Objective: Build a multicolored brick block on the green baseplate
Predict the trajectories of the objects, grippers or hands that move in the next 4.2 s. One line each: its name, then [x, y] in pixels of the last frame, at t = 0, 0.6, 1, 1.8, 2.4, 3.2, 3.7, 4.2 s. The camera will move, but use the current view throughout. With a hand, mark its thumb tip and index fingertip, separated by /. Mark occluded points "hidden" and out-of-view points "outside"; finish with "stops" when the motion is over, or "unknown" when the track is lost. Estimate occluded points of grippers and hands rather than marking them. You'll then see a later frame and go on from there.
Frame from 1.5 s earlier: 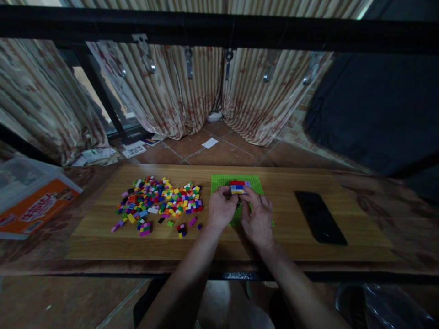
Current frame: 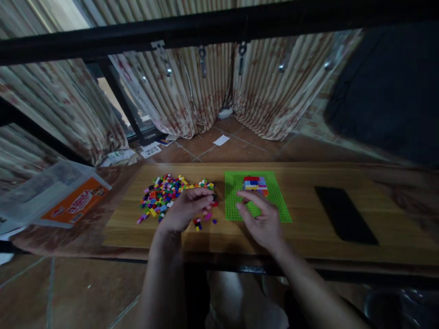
green baseplate: [255, 196] [255, 196] [255, 196] [255, 196] [255, 196] [255, 196] [259, 208] [258, 210]
multicolored brick block: [255, 186] [255, 186] [255, 186] [255, 186] [255, 186] [255, 186] [260, 199] [256, 203]
small black brick: [213, 196] [245, 192] [251, 191] [260, 188] [254, 191] hidden hidden hidden
left hand: [216, 200]/[215, 198] [246, 195]/[244, 193] [253, 196]/[248, 199] [245, 191]/[245, 194] [249, 188]/[246, 186] [254, 190]/[243, 182] [258, 204]/[254, 205] [202, 189]/[205, 185]
right hand: [241, 204]/[237, 195] [247, 199]/[243, 192] [248, 200]/[243, 196] [260, 192]/[259, 187] [259, 194]/[254, 189] [258, 198]/[259, 178] [263, 212]/[263, 194] [253, 202]/[252, 193]

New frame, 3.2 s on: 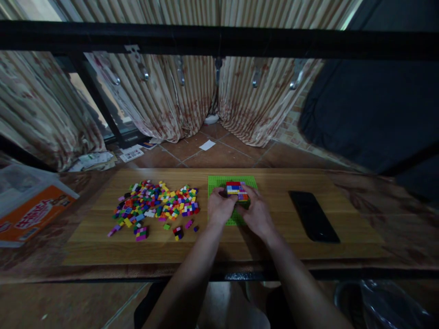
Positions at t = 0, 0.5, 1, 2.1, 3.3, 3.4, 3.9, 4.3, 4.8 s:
green baseplate: [236, 200] [240, 213] [239, 216] stops
multicolored brick block: [237, 192] [241, 205] [237, 209] stops
small yellow brick: hidden hidden hidden hidden [237, 197] [246, 192] [251, 190] [249, 191] [236, 197]
left hand: [235, 196]/[225, 188] [238, 210]/[235, 211] [183, 196]/[187, 192] [167, 200]/[171, 194] [240, 201]/[236, 196] [233, 195]/[229, 191] [228, 198]/[228, 193] [226, 201]/[230, 196] [230, 202]/[234, 199]
right hand: [239, 204]/[240, 185] [242, 218]/[243, 200] [233, 208]/[234, 200] [233, 204]/[232, 201] [240, 198]/[238, 198] [247, 193]/[247, 192] [254, 190]/[253, 185] [246, 195]/[245, 188] [236, 201]/[233, 194]

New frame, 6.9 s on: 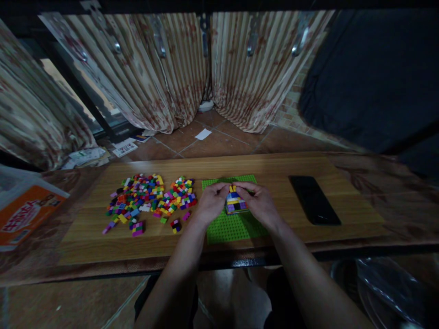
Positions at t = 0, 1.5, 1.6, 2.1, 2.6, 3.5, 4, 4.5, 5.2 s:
left hand: [231, 187]/[236, 189] [231, 187]/[234, 186] [232, 187]/[234, 187] [193, 171]/[196, 173] [151, 174]/[155, 174] [141, 177]/[147, 177] [145, 178]/[149, 177] [148, 177]/[152, 179] [156, 188]/[160, 184]
right hand: [236, 189]/[232, 185] [234, 187]/[235, 185] [233, 187]/[235, 185] [253, 173]/[252, 172] [196, 202]/[187, 200] [195, 206]/[187, 198] [193, 205]/[187, 198] [191, 203]/[186, 199] [189, 201]/[184, 199]

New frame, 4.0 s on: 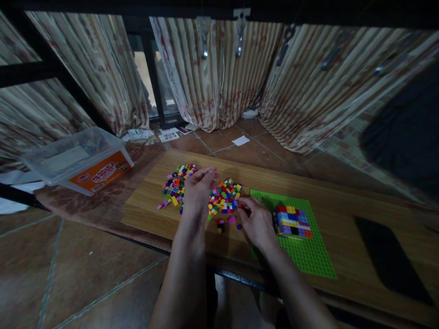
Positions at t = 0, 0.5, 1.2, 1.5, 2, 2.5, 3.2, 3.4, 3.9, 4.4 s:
small red brick: hidden hidden hidden hidden [245, 200] [252, 202] [323, 202] [317, 206] [305, 209] [306, 209]
small red brick: hidden hidden hidden hidden hidden hidden [256, 188] [266, 191] [285, 199] [289, 201]
left hand: [218, 170]/[217, 170] [221, 170]/[218, 172] [215, 181]/[218, 178] [215, 188]/[222, 183] [221, 189]/[223, 183] [225, 186]/[226, 186] [259, 189]/[262, 186] [272, 197]/[273, 191] [287, 204]/[289, 198] [291, 206]/[294, 202]
right hand: [241, 209]/[235, 200] [239, 206]/[233, 200] [242, 204]/[234, 200] [242, 202]/[236, 200] [247, 204]/[241, 196] [254, 207]/[247, 197] [324, 205]/[320, 199] [317, 209]/[312, 204] [306, 212]/[303, 207] [310, 211]/[302, 207]

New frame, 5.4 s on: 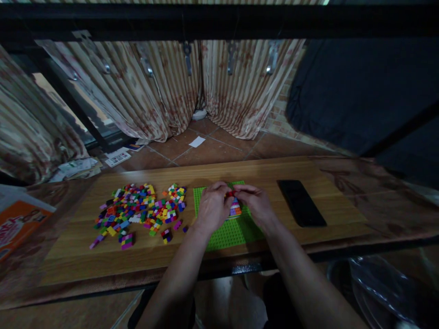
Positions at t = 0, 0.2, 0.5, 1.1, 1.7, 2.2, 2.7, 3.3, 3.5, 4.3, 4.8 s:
small red brick: [228, 195] [228, 194] hidden hidden hidden [218, 199] stops
small lavender brick: hidden hidden hidden hidden hidden hidden hidden [176, 205] [181, 200] [226, 187] [228, 195]
left hand: [232, 198]/[235, 195] [232, 197]/[235, 194] [234, 197]/[235, 195] [238, 198]/[235, 194] [224, 192]/[221, 184] [164, 180]/[165, 181] [155, 184]/[158, 184] [173, 197]/[176, 202] [181, 200]/[184, 200] [178, 212]/[184, 211] [213, 190]/[219, 189]
right hand: [234, 193]/[234, 188] [235, 194]/[236, 188] [235, 194]/[235, 189] [235, 195]/[235, 191] [244, 184]/[244, 183] [193, 221]/[184, 222] [188, 212]/[183, 205] [179, 209]/[174, 204] [181, 204]/[179, 198] [227, 190]/[224, 190] [232, 193]/[226, 197]

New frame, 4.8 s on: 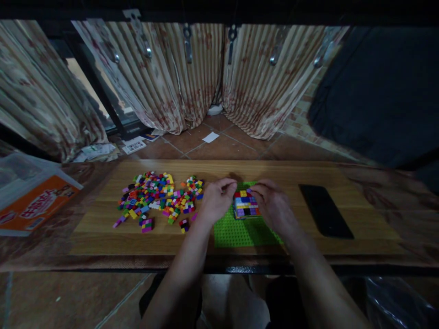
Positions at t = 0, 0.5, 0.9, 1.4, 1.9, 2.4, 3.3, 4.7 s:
left hand: [235, 185]/[240, 185] [245, 188]/[251, 191] [244, 189]/[250, 190] [243, 189]/[250, 193] [242, 190]/[250, 192] [242, 190]/[249, 193] [246, 189]/[252, 192] [145, 173]/[149, 173]
right hand: [254, 190]/[246, 194] [253, 189]/[245, 192] [253, 189]/[247, 190] [253, 189]/[245, 194] [252, 189]/[247, 198] [253, 190]/[246, 198] [251, 188]/[247, 189] [190, 224]/[183, 223]

